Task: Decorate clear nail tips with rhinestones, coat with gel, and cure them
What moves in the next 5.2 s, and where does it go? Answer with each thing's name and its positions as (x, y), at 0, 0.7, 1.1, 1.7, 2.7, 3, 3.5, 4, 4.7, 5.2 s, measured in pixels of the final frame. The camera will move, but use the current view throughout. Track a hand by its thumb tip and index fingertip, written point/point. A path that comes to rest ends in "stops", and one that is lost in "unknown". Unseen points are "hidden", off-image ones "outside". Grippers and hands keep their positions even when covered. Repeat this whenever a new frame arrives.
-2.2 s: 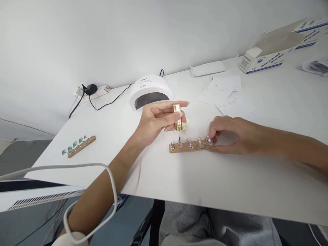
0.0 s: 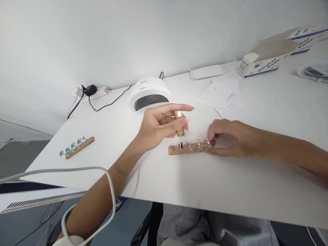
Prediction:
gold brush cap: (179, 123) (181, 124) (174, 123) (175, 126) (174, 124) (171, 122) (177, 126) (171, 119) (178, 125) (162, 106)
left hand: (188, 121)/(193, 110) (191, 124)/(196, 113) (183, 120)/(190, 109) (184, 124)/(191, 118) (185, 122)/(189, 117) (181, 118)/(185, 111) (187, 124)/(192, 118) (181, 116)/(184, 108) (187, 123)/(192, 115) (168, 102)/(171, 92)

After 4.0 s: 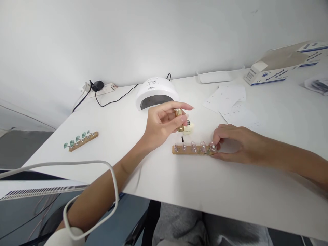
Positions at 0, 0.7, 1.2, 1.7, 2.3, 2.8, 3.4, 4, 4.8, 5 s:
gold brush cap: (179, 120) (186, 126) (173, 107) (179, 107) (186, 114) (177, 106) (175, 124) (179, 128) stops
left hand: (190, 117)/(194, 110) (196, 125)/(200, 118) (180, 103)/(183, 94) (184, 106)/(188, 98) (193, 116)/(196, 101) (181, 102)/(181, 92) (185, 121)/(185, 117) (188, 127)/(188, 124) stops

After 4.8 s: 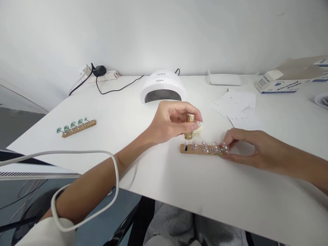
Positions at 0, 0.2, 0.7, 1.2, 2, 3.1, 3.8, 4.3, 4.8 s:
gold brush cap: (190, 126) (190, 126) (186, 119) (190, 125) (186, 109) (186, 124) (182, 116) (185, 121) (183, 103)
left hand: (202, 126)/(200, 122) (202, 126)/(201, 123) (197, 119)/(198, 117) (202, 126)/(201, 123) (192, 105)/(197, 101) (199, 124)/(207, 119) (194, 115)/(202, 110) (199, 119)/(205, 115) (193, 98)/(198, 96)

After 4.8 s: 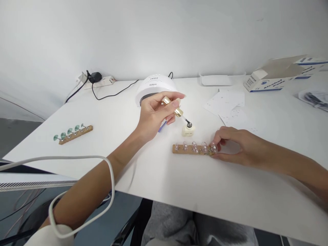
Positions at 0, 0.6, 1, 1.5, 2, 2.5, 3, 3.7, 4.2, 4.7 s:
gold brush cap: (173, 107) (180, 111) (190, 119) (192, 113) (193, 115) (191, 118) (191, 118) (193, 117) (190, 120) (190, 119)
left hand: (181, 102)/(186, 99) (190, 109)/(193, 104) (205, 126)/(204, 112) (189, 134)/(188, 122) (190, 131)/(185, 130) (189, 131)/(187, 127) (190, 131)/(188, 127) (191, 132)/(185, 130) (190, 132)/(187, 127) (188, 131)/(184, 128)
right hand: (212, 154)/(217, 151) (221, 136)/(225, 143) (237, 122)/(221, 124) (197, 109)/(188, 116) (196, 108)/(204, 116) (182, 106)/(197, 114) (186, 109)/(198, 115) (193, 114)/(195, 121) (192, 111)/(198, 119) (195, 112)/(201, 118)

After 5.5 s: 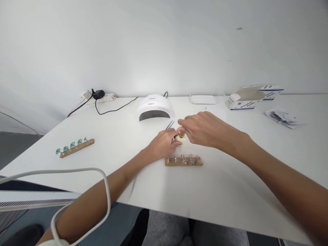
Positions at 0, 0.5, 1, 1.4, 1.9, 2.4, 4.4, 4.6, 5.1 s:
gold brush cap: (182, 133) (195, 114) (212, 106) (212, 107) stops
cream gel bottle: (180, 139) (189, 124) (206, 116) stops
wooden stand with green nail tips: (76, 148) (76, 148) (76, 148) (76, 148) (76, 148) (75, 149) (149, 119) stops
blue tweezers: (169, 126) (169, 128) (171, 130) (182, 138) (174, 140) stops
left hand: (181, 141)/(179, 141) (175, 131)/(175, 122) (170, 133)/(172, 135) (176, 136)/(180, 135) (43, 142)/(50, 138) (71, 158)/(62, 154) (147, 130)/(148, 128) (148, 130)/(149, 129) (141, 126)/(137, 123)
right hand: (191, 126)/(191, 132) (195, 109)/(206, 115) (209, 101)/(220, 106) (209, 104)/(218, 109) (209, 108)/(211, 110) (207, 109)/(210, 110) (216, 133)/(216, 133) (208, 172)/(200, 153) (199, 162)/(201, 158)

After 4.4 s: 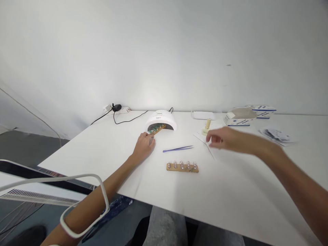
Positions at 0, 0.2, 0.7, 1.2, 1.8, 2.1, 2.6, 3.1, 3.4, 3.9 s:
wooden stand with pink nail tips: (182, 167) (182, 167) (183, 166) (182, 149) (165, 136) (162, 136) (161, 133) (161, 131) stops
left hand: (154, 139)/(155, 137) (155, 139)/(156, 138) (149, 135)/(146, 132) (153, 132)/(151, 132) (153, 132)/(150, 130) (150, 137)/(151, 132) (153, 136)/(152, 134) (155, 134)/(153, 133) (155, 134)/(153, 132) (152, 136)/(151, 134)
right hand: (210, 145)/(211, 145) (202, 177)/(197, 161) (195, 168)/(198, 165) (192, 152)/(195, 149) (171, 139)/(175, 138) (168, 134)/(171, 135) (170, 136)/(170, 131) (175, 136)/(171, 131) (165, 139)/(162, 135) (159, 139)/(160, 131)

